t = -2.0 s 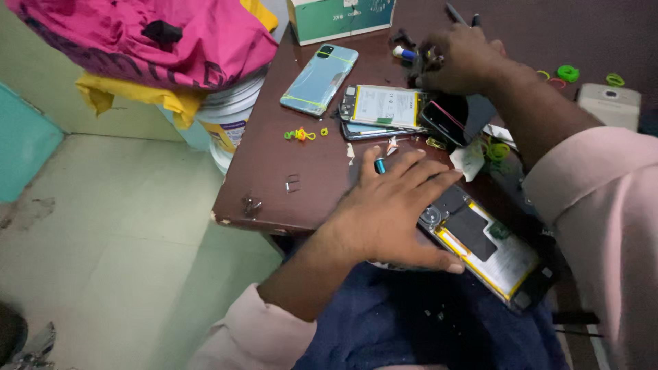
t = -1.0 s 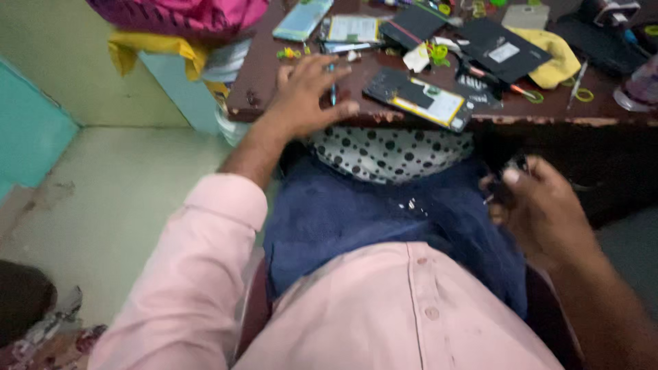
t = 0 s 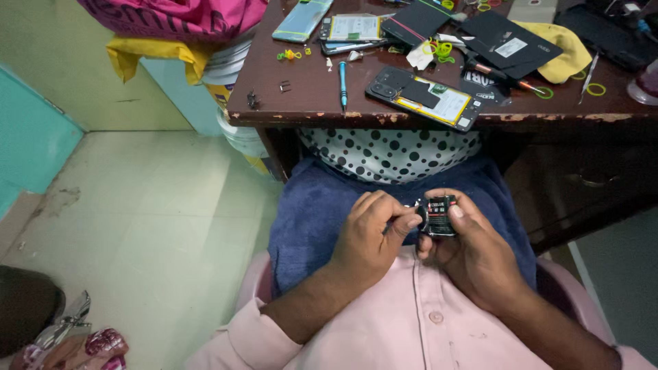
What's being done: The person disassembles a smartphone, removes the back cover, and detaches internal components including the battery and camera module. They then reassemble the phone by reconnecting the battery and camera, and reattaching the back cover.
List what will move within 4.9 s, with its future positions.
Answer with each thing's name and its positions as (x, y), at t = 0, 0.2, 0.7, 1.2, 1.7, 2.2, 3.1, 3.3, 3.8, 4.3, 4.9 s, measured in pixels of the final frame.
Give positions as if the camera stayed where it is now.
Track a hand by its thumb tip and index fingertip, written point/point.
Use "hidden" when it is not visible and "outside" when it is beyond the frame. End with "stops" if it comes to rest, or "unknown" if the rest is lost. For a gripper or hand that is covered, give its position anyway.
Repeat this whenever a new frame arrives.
black crumpled glue tube: (438, 216) (436, 216) (448, 215) (439, 223) (437, 221) (432, 227) (425, 215) (428, 217) (420, 222) (420, 218) (432, 209)
left hand: (418, 220)/(406, 217) (417, 217)/(403, 217) (408, 222)/(408, 215) (392, 222)/(390, 228) (408, 212)/(398, 214) (399, 205)/(396, 218) (425, 237)/(419, 210) (423, 233)/(420, 207) (405, 218)/(418, 202) (410, 222)/(422, 199) (412, 203)/(409, 179)
right hand: (457, 206)/(430, 201) (454, 210)/(428, 200) (471, 203)/(442, 197) (456, 228)/(429, 205) (449, 229)/(431, 201) (433, 243)/(437, 214) (433, 225)/(428, 211) (431, 226)/(431, 215) (432, 236)/(428, 224) (425, 234)/(430, 197) (427, 229)/(427, 202)

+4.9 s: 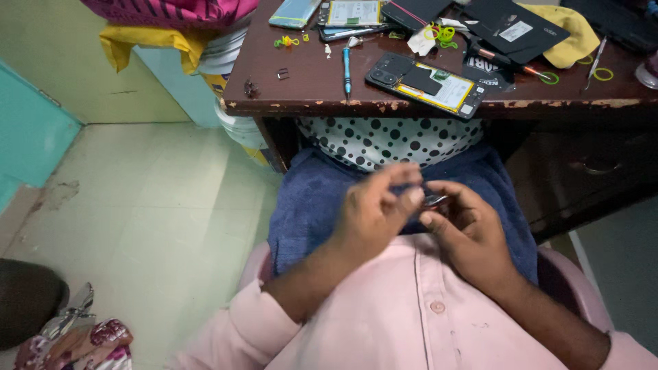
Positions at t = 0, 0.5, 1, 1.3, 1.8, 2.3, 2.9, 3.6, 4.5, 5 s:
black crumpled glue tube: (433, 199) (476, 183) (482, 200) (482, 213) (516, 164) (508, 172) (500, 179) (499, 183) (508, 193) (492, 191)
black smartphone with exposed yellow-edged battery: (426, 85) (431, 81) (434, 88) (369, 169) (377, 245) (378, 248) (379, 248) stops
left hand: (413, 194)/(410, 169) (451, 94)/(448, 110) (438, 122)/(435, 110) (377, 200)/(389, 156) (373, 241)/(430, 239) (377, 234)/(431, 255) (378, 230)/(429, 250) (376, 228)/(426, 238) stops
right hand: (428, 220)/(428, 193) (465, 190)/(482, 166) (455, 206)/(473, 189) (459, 224)/(467, 214) (505, 172)/(499, 166) (512, 160)/(519, 192) (480, 193)/(493, 169) (474, 172)/(488, 177) (469, 177)/(497, 203) (466, 184)/(471, 199)

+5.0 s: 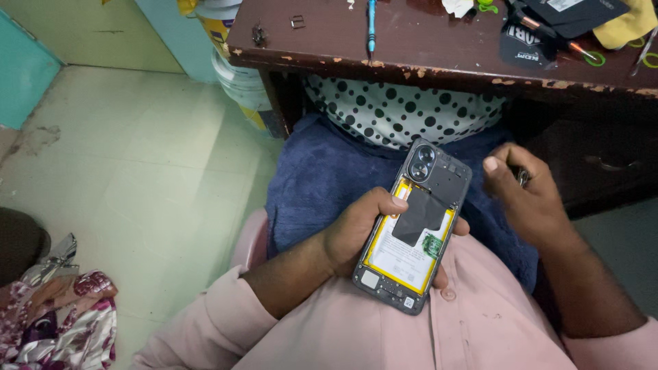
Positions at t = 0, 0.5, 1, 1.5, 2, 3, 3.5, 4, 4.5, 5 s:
black crumpled glue tube: (520, 176) hidden hidden hidden hidden hidden (493, 134) (478, 137) (475, 144) (476, 148)
black smartphone with exposed yellow-edged battery: (412, 227) (412, 226) (411, 229) (413, 229) (413, 231) (413, 222) (417, 214) (417, 205) (416, 199) (415, 197)
left hand: (399, 205)/(450, 222) (405, 206)/(451, 229) (411, 211)/(454, 236) (411, 214)/(458, 240) (411, 216)/(456, 240) (405, 212)/(450, 199) (410, 217)/(440, 168) (410, 213)/(432, 169) (409, 205)/(411, 152) (407, 202)/(408, 151)
right hand: (492, 166)/(495, 183) (548, 126)/(529, 159) (491, 123)/(485, 159) (459, 133)/(471, 166) (453, 139)/(470, 167) (470, 138)/(484, 167) (462, 127)/(473, 154) (448, 126)/(463, 151) (442, 132)/(459, 158) (444, 133)/(456, 160)

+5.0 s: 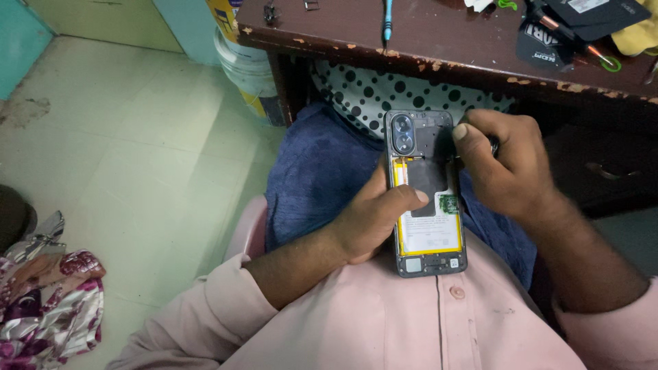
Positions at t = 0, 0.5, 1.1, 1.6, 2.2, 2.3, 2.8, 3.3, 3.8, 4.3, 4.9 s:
black crumpled glue tube: (492, 146) (494, 151) (488, 160) (481, 168) (480, 178) (482, 179) (487, 182) (484, 179) (485, 189) (486, 192) (486, 195)
black smartphone with exposed yellow-edged battery: (426, 193) (423, 192) (417, 184) (410, 176) (403, 170) (401, 169) (400, 168) (399, 168) (395, 166) (390, 163) (385, 161)
left hand: (418, 197)/(420, 146) (416, 196)/(420, 148) (411, 189)/(415, 145) (405, 182)/(418, 134) (398, 173)/(401, 126) (396, 171)/(403, 126) (394, 170)/(402, 126) (395, 171)/(400, 126) (391, 168)/(397, 124) (387, 167)/(389, 119) (382, 164)/(382, 117)
right hand: (462, 129)/(471, 158) (461, 140)/(473, 170) (457, 147)/(465, 176) (450, 155)/(459, 183) (448, 165)/(459, 192) (449, 166)/(460, 193) (454, 169)/(465, 196) (451, 166)/(462, 195) (453, 174)/(465, 203) (456, 178)/(466, 205) (454, 181)/(464, 208)

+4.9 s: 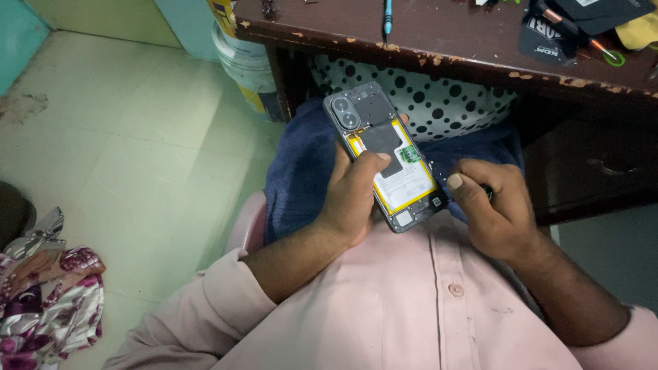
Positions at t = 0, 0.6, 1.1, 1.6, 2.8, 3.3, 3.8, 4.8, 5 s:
black crumpled glue tube: (486, 191) (484, 190) (483, 189) (527, 122) hidden (513, 160) (512, 165) (513, 181) (512, 182)
black smartphone with exposed yellow-edged battery: (386, 157) (384, 157) (387, 154) (435, 137) (398, 226) stops
left hand: (382, 160)/(383, 113) (381, 159)/(379, 114) (391, 158)/(371, 121) (344, 135)/(440, 133) (406, 184)/(455, 169) stops
right hand: (454, 177)/(465, 204) (464, 184)/(467, 184) (491, 141)/(488, 169) (556, 87)/(535, 108) (487, 147)/(490, 182) (481, 142)/(483, 179) (482, 146)/(482, 180) (482, 162)/(487, 194) (482, 164)/(491, 197)

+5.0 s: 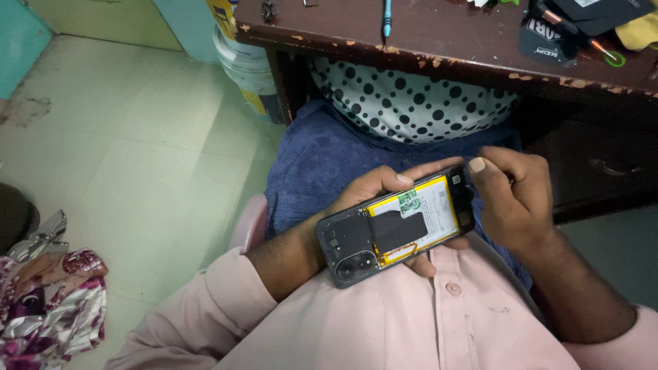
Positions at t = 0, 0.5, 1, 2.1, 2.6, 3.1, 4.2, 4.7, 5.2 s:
black crumpled glue tube: (509, 179) (511, 185) (510, 192) (511, 201) (513, 206) (514, 208) (512, 197) (494, 152) (466, 130)
black smartphone with exposed yellow-edged battery: (396, 225) (396, 224) (396, 225) (394, 224) (393, 222) (394, 222) (411, 208) stops
left hand: (404, 183)/(457, 167) (405, 180)/(454, 166) (405, 181)/(453, 166) (402, 183)/(450, 164) (401, 181)/(446, 163) (401, 173)/(452, 170) (372, 162)/(384, 127) (334, 126)/(425, 121) (338, 127)/(426, 125)
right hand: (479, 162)/(488, 194) (480, 167)/(486, 202) (483, 176)/(488, 207) (482, 184)/(485, 214) (484, 190)/(487, 216) (485, 191)/(487, 220) (524, 164)/(511, 191) (508, 113)/(491, 140) (470, 89)/(456, 119)

